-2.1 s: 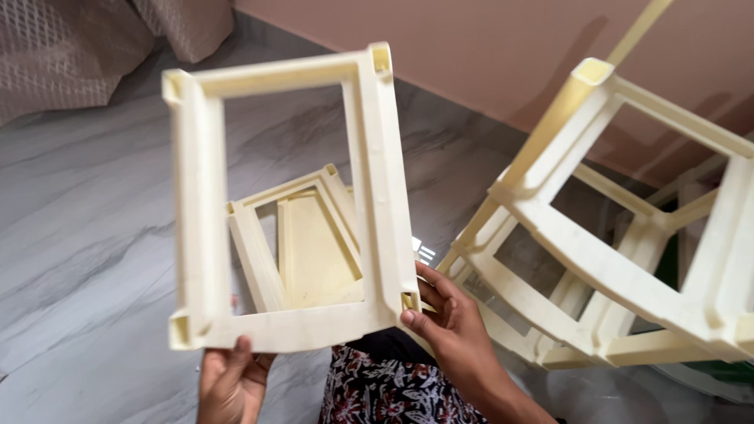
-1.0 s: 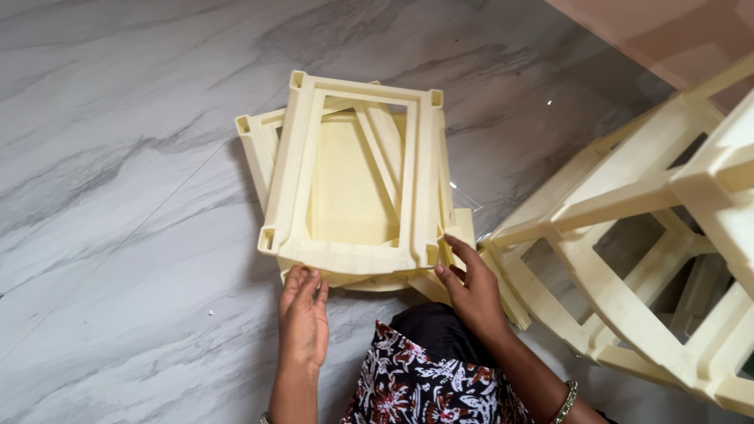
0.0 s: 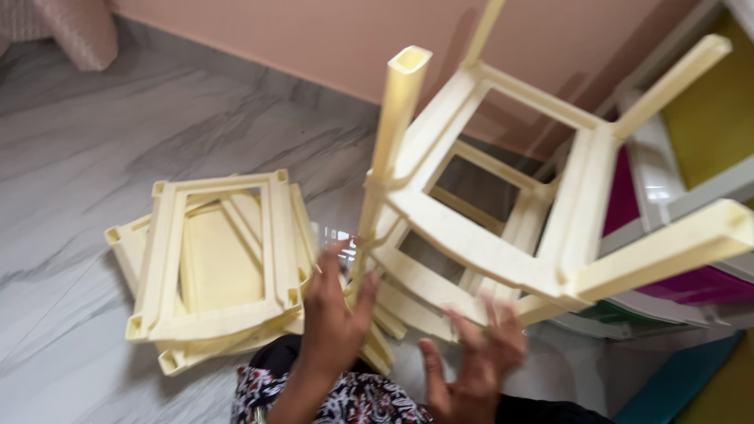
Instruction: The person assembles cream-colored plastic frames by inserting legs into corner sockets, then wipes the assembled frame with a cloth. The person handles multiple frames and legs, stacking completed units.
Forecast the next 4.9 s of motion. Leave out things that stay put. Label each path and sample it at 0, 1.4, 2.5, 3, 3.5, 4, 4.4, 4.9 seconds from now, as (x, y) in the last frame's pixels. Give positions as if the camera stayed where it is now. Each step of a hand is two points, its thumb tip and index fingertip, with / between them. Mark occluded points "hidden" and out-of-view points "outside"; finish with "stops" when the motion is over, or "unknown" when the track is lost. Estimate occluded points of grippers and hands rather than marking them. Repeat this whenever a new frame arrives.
cream plastic leg: (395, 118) (408, 182) (381, 250) (427, 207) (310, 270) (330, 307) (332, 322) (328, 305)
left hand: (373, 274)/(353, 249) (420, 236)/(407, 206) (407, 238)/(396, 227) (364, 251)/(338, 199) (308, 314)/(294, 275) (334, 311)/(292, 288) (327, 296)/(304, 297) (339, 297)/(343, 287)
right hand: (427, 342)/(451, 314) (403, 233)/(447, 167) (352, 206)/(373, 215) (393, 216)/(427, 188) (332, 299)/(335, 244) (342, 331)/(343, 300) (341, 328)/(341, 296) (354, 325)/(350, 303)

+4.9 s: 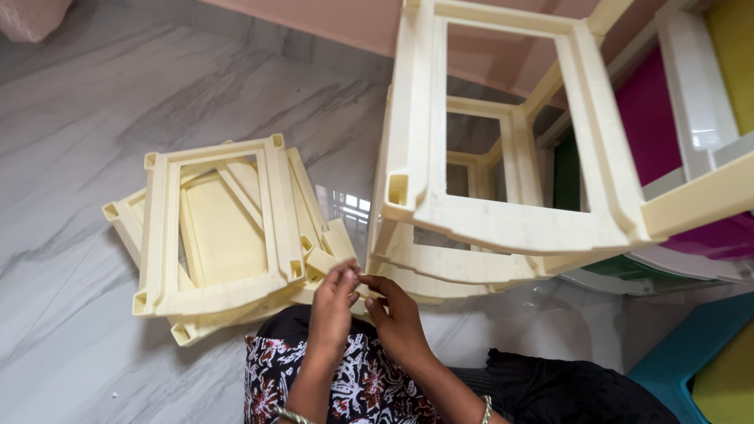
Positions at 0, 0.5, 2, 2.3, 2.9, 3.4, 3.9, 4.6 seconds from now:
cream plastic leg: (701, 198) (701, 198) (690, 169) (705, 201) (719, 220) (619, 215) (425, 288) (364, 297)
left hand: (350, 271)/(354, 260) (484, 299)/(481, 272) (612, 253)/(607, 205) (605, 241)/(609, 203) (635, 246)/(672, 185) (558, 293)/(614, 233) (388, 321)/(401, 282) (336, 293)/(334, 266)
right hand: (368, 299)/(362, 277) (478, 299)/(474, 284) (634, 161)/(634, 187) (648, 178)/(649, 190) (659, 224)/(730, 185) (594, 246)/(629, 210) (433, 310)/(457, 284) (374, 317)/(378, 292)

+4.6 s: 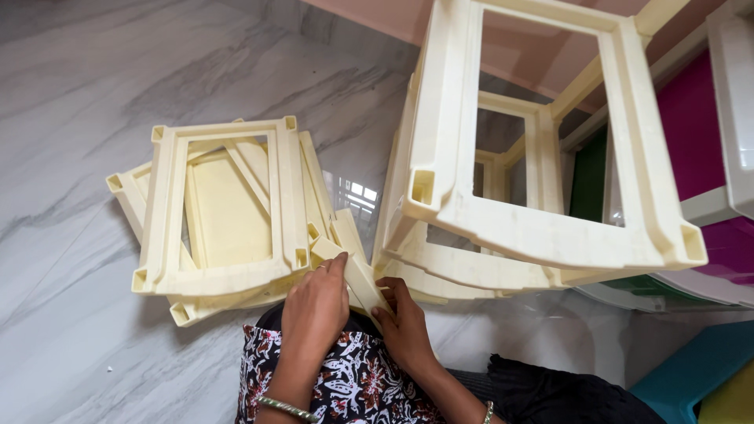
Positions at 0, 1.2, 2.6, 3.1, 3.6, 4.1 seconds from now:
cream plastic leg: (366, 289) (368, 270) hidden hidden hidden hidden
left hand: (338, 282)/(338, 254) (368, 223)/(357, 196) (492, 158)/(461, 78) (490, 159)/(460, 79) (486, 159)/(456, 81) (484, 155)/(454, 72)
right hand: (375, 308)/(380, 284) (393, 318)/(392, 307) (444, 1)/outside outside outside outside

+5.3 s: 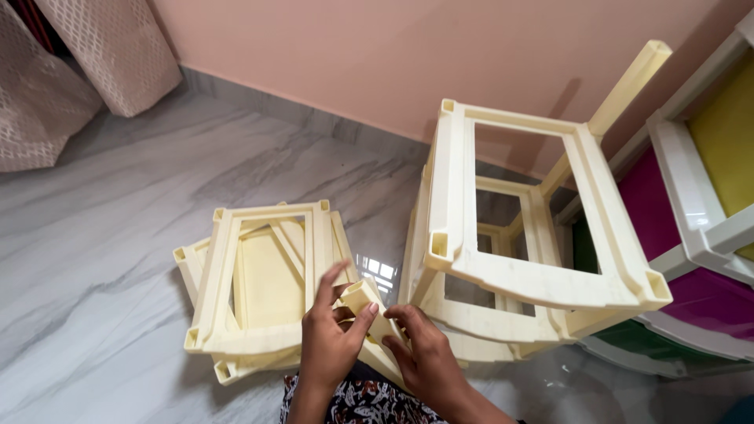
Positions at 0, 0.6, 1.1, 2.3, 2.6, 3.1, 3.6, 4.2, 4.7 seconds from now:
cream plastic leg: (371, 311) (375, 326) (374, 331) (384, 321) stops
cream plastic leg: (628, 88) (628, 88) (628, 88) (628, 88) (628, 88) (611, 109) (618, 109) (613, 105) (626, 103)
left hand: (374, 304)/(351, 263) (368, 321)/(362, 303) (362, 321)/(355, 306) (557, 240)/(551, 221) (570, 279)/(529, 262) (581, 314)/(596, 281) (583, 317)/(598, 286) (588, 321)/(599, 283) (587, 317)/(602, 280)
right hand: (385, 339)/(390, 318) (388, 347)/(390, 336) (391, 352)/(386, 334) (589, 198)/(596, 182) (604, 111)/(643, 95) (571, 139)/(582, 125) (582, 129)/(587, 132) (583, 116)/(589, 118) (587, 105)/(602, 124)

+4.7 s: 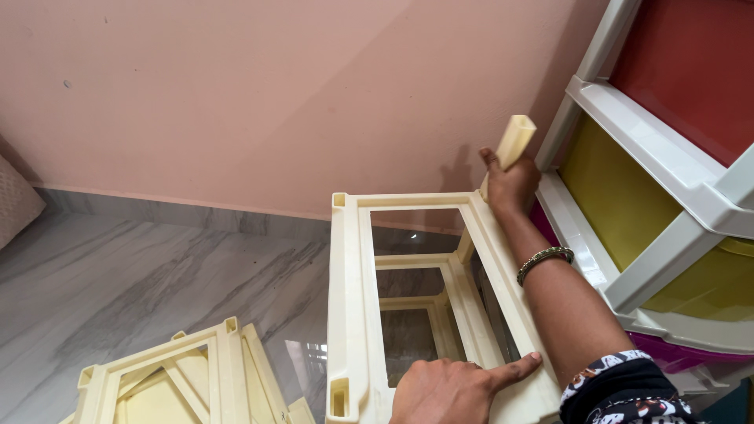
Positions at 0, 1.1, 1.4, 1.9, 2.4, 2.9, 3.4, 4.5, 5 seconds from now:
cream plastic leg: (509, 151) (468, 232) (466, 292) outside outside outside outside stops
left hand: (523, 419)/(532, 357) (523, 368)/(445, 271) (511, 375)/(448, 276) outside/(290, 410) outside outside outside (355, 393)/(323, 359) (370, 393)/(341, 354)
right hand: (479, 150)/(499, 165) (474, 206)/(465, 210) (478, 268)/(480, 251) outside/(378, 408) outside outside outside outside/(330, 407) outside/(302, 390)

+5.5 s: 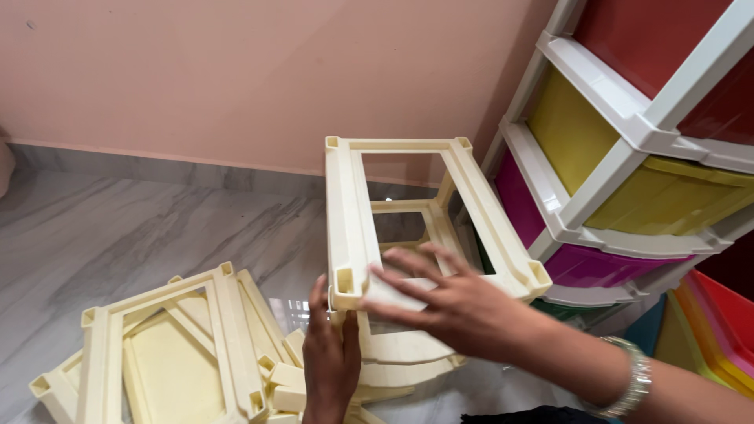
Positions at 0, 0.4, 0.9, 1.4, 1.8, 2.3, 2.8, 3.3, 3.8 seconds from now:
cream plastic rectangular frame: (422, 218) (422, 218) (435, 222) (449, 190) (448, 155) (445, 170) (395, 182) (219, 197) (21, 342)
left hand: (349, 311)/(319, 283) (484, 347)/(470, 310) (537, 300)/(519, 262) (537, 303)/(525, 270) (392, 304)/(360, 285) (353, 296)/(341, 269) (301, 291)/(286, 264) (130, 397)/(115, 346) outside
right hand: (415, 332)/(365, 296) (532, 297)/(475, 259) (503, 277)/(493, 258) (544, 232)/(508, 207) (565, 177)/(518, 159) (530, 185)/(520, 175) (496, 225)/(485, 207) (402, 278)/(395, 189) (264, 359)/(251, 312)

